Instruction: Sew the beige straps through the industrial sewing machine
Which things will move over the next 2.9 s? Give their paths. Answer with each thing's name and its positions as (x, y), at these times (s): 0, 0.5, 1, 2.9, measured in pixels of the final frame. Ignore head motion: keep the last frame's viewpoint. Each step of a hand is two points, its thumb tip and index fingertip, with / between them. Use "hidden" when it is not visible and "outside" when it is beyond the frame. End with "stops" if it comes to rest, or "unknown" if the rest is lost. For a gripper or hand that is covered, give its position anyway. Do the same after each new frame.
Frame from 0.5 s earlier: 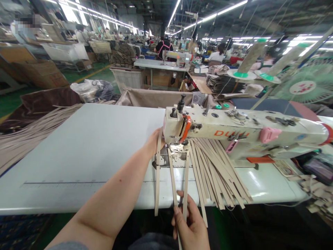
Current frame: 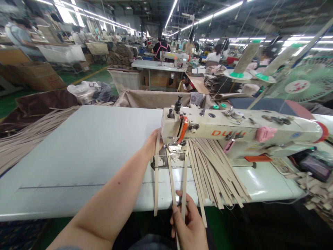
beige strap: (173, 189) (172, 190) (178, 193) (173, 189)
right hand: (173, 200)/(176, 193) (175, 201)/(176, 195) (183, 213)/(175, 218) (174, 203)/(173, 190)

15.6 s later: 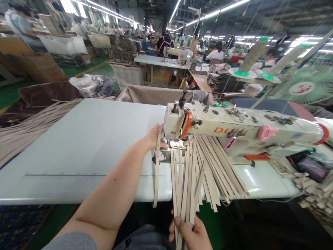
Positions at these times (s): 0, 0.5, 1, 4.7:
right hand: (175, 213)/(171, 214) (171, 207)/(174, 217) (172, 203)/(175, 211) (173, 198)/(174, 201)

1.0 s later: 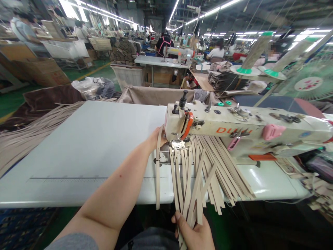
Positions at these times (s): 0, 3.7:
right hand: (174, 206)/(178, 213) (176, 201)/(177, 203)

